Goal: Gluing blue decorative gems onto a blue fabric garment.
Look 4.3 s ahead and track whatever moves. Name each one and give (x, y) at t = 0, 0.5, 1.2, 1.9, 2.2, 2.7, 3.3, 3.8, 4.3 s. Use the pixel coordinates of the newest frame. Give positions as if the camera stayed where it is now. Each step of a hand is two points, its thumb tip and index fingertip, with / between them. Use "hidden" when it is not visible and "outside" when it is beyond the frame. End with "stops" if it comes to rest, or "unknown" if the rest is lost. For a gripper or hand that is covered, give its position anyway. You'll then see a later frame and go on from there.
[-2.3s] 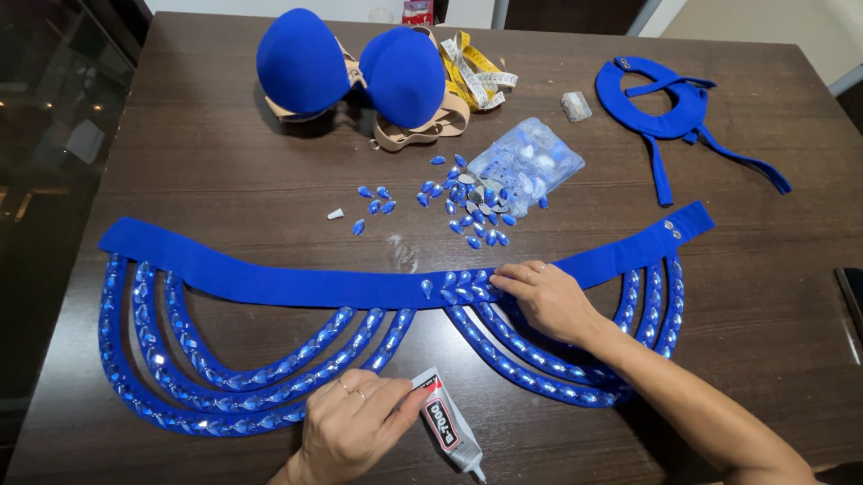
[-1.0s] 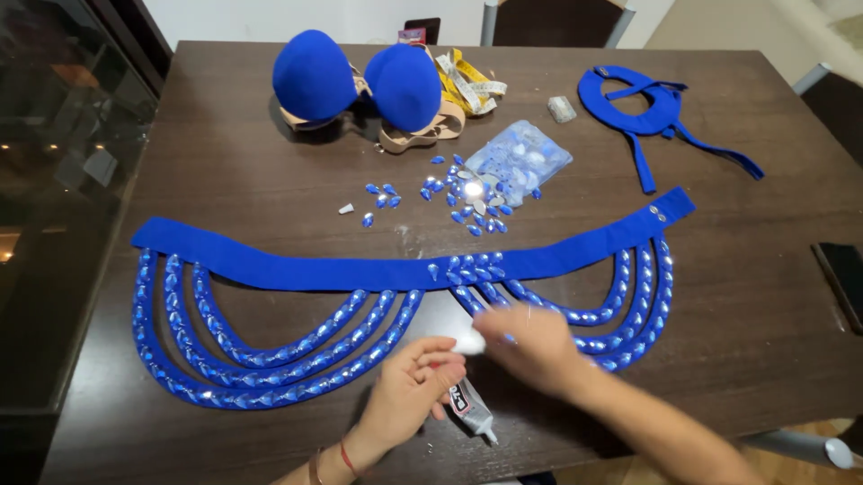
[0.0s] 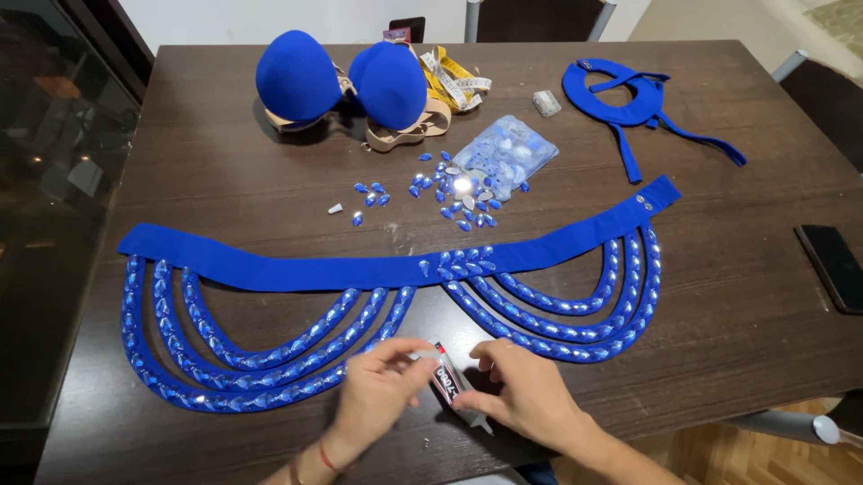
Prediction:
B-7000 glue tube: (456, 388) (474, 379) (522, 339) (521, 357) (522, 359) (519, 369) (522, 369) (498, 358) (455, 375)
blue teardrop gem: (415, 356) (384, 328) (439, 341) (443, 346) (443, 346) (442, 346) (442, 348) (426, 336) (462, 365)
left hand: (434, 364)/(432, 351) (390, 339)/(384, 320) (441, 353)/(440, 335) (444, 359)/(442, 340) (445, 359)/(442, 339) (442, 357)/(441, 339) (442, 358)/(441, 339) (431, 348)/(430, 330) (454, 368)/(462, 363)
right hand: (455, 410)/(474, 362) (464, 398)/(466, 382) (530, 332)/(509, 316) (520, 350)/(502, 332) (520, 352)/(507, 335) (517, 363)/(498, 348) (522, 365)/(505, 347) (494, 346)/(512, 311) (469, 370)/(471, 367)

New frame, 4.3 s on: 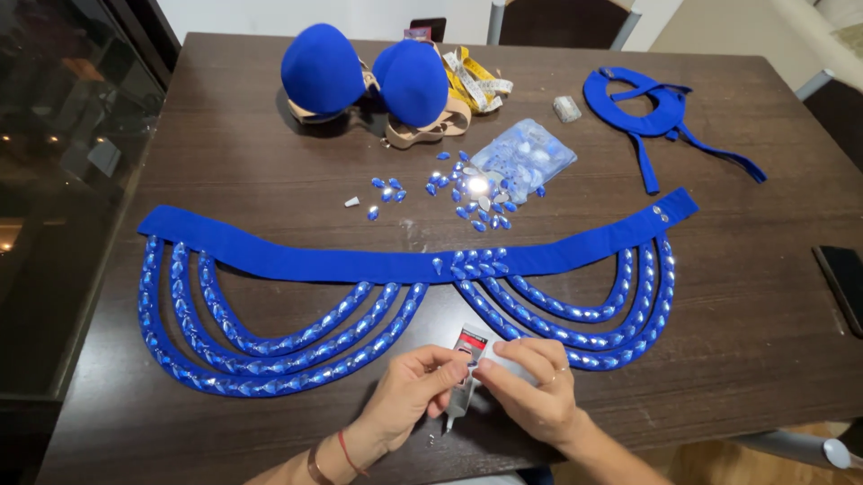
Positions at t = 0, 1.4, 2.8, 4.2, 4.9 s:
B-7000 glue tube: (462, 376) (462, 376) (462, 376) (461, 378) (472, 394)
blue teardrop gem: (472, 365) (551, 263) (515, 266) stops
left hand: (464, 368)/(471, 364) (440, 391)/(448, 376) (437, 398)/(434, 387) (440, 406)/(412, 408) (463, 191)/(466, 198)
right hand: (479, 370)/(483, 367) (554, 272)/(558, 264) (520, 269)/(523, 261) (482, 366)/(457, 360) (484, 387)/(481, 387)

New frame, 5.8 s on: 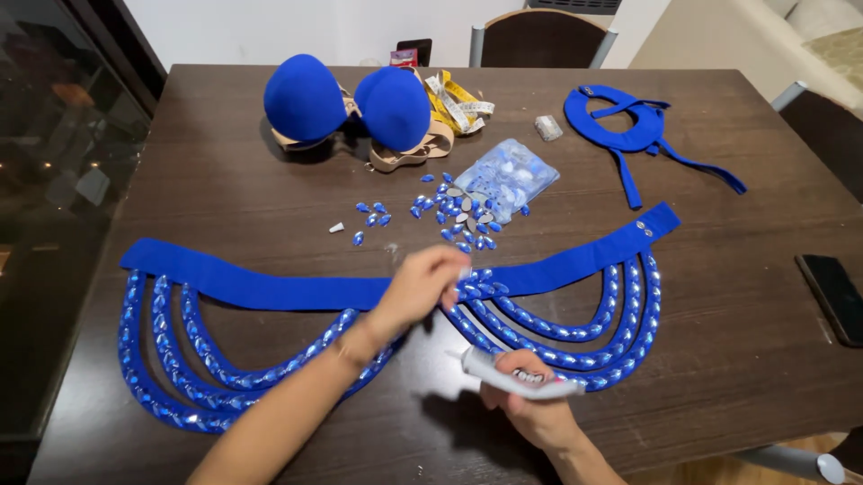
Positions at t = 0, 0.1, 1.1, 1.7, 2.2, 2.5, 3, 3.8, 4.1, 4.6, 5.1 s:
B-7000 glue tube: (516, 377) (523, 369) (520, 356) (516, 366) (520, 364) (524, 364) (528, 370) (444, 406) stops
blue teardrop gem: (464, 272) (455, 316) (446, 345) (447, 348) (447, 349) (447, 350) (448, 350) (445, 345) (469, 387) (472, 398) (525, 275)
left hand: (462, 266)/(471, 265) (451, 316)/(462, 310) (445, 355)/(454, 342) (449, 360)/(458, 346) (453, 360)/(459, 348) (454, 360)/(459, 347) (454, 361)/(458, 346) (457, 362)/(453, 339) (477, 407)/(477, 382) (479, 418)/(483, 391) (454, 419)/(445, 381)
right hand: (512, 402)/(502, 372) (521, 386)/(505, 361) (489, 353)/(491, 344) (490, 359)/(492, 347) (495, 356)/(497, 347) (498, 354)/(502, 348) (502, 356)/(504, 353) (444, 430)/(449, 360) (496, 389)/(462, 382) (489, 407)/(457, 401) (521, 286)/(526, 274)

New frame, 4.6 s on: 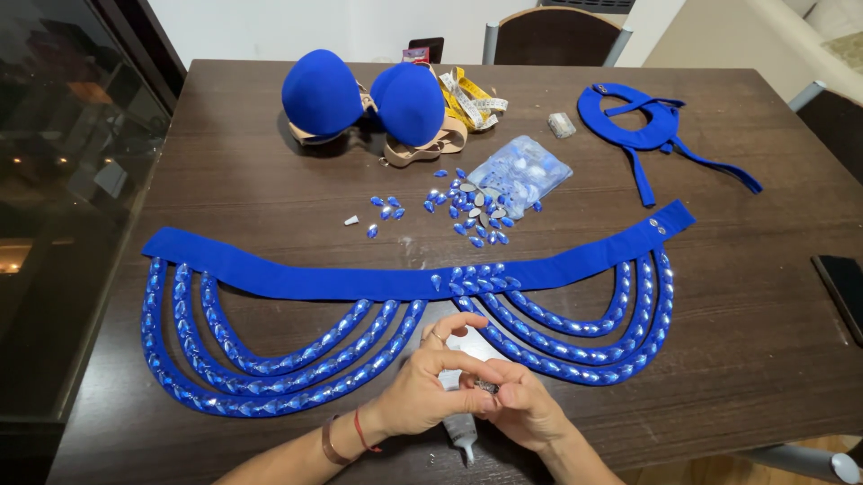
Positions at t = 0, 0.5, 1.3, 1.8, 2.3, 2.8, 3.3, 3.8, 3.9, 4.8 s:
blue teardrop gem: (485, 385) (538, 268) (512, 263) stops
left hand: (492, 404)/(496, 378) (467, 404)/(460, 366) (429, 414)/(421, 398) (425, 407)/(416, 394) (422, 403)/(415, 394) (421, 406)/(415, 397) stops
right hand: (502, 394)/(470, 389) (534, 279)/(538, 267) (511, 273)/(515, 259) (519, 257)/(512, 251) (506, 259)/(516, 265) (504, 266)/(513, 265) (526, 247)/(525, 254) (507, 263)/(516, 266) (506, 264)/(516, 266) (537, 267)/(523, 257)

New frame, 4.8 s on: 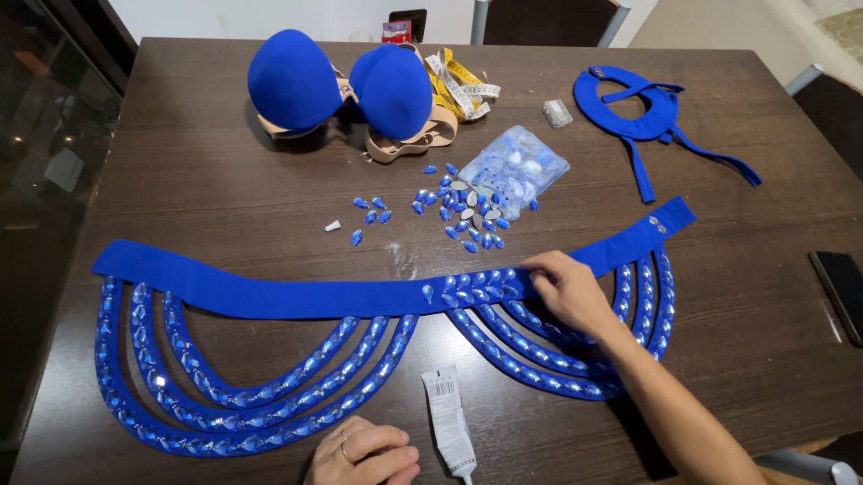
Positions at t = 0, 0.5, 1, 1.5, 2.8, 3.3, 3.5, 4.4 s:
B-7000 glue tube: (449, 423) (449, 423) (449, 423) (449, 423) (449, 423) (448, 423) (465, 420) (565, 360)
blue teardrop gem: hidden hidden hidden (476, 220) (443, 436) (395, 387) (388, 385) (426, 398)
left hand: (422, 456)/(414, 452) (423, 456)/(415, 451) (415, 452)/(415, 450) (417, 447)/(398, 448) (446, 448)/(450, 426) (401, 399)/(397, 379) (395, 398)/(389, 377) (431, 408)/(428, 396)
right hand: (537, 277)/(522, 266) (530, 287)/(508, 276) (544, 297)/(523, 278) (475, 231)/(473, 210) (460, 459)/(447, 448) (428, 467)/(455, 366) (459, 459)/(459, 365) (607, 326)/(587, 326)

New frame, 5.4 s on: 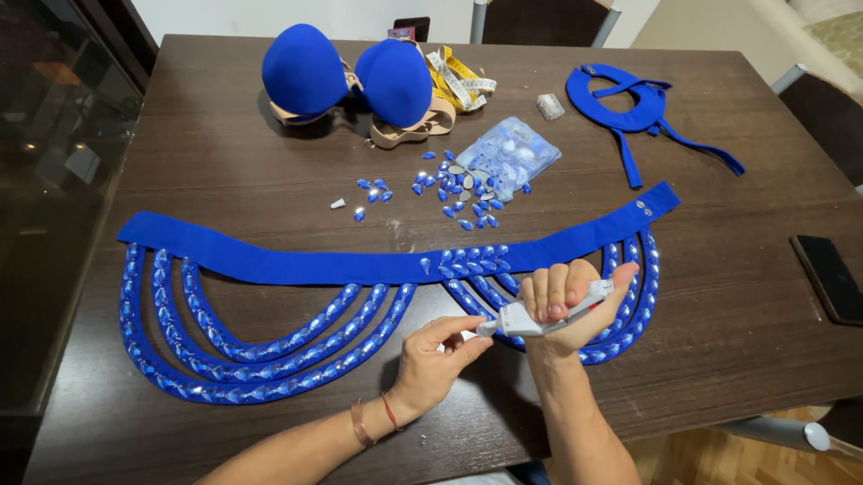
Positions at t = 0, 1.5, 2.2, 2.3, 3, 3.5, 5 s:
B-7000 glue tube: (546, 315) (551, 319) (511, 343) (468, 385) (476, 394) stops
blue teardrop gem: (485, 327) (480, 328) (452, 313) (440, 318) (459, 369) (467, 379) (472, 388)
left hand: (488, 344)/(483, 322) (483, 343)/(479, 323) (458, 326)/(450, 309) (458, 321)/(451, 306) (456, 383)/(455, 377) (460, 387)/(459, 375) (455, 380)/(458, 370)
right hand: (632, 267)/(571, 308) (639, 270)/(573, 314) (519, 292)/(501, 297) (448, 345)/(438, 330) (463, 383)/(450, 351) (461, 407)/(463, 362) (471, 396)/(470, 379)

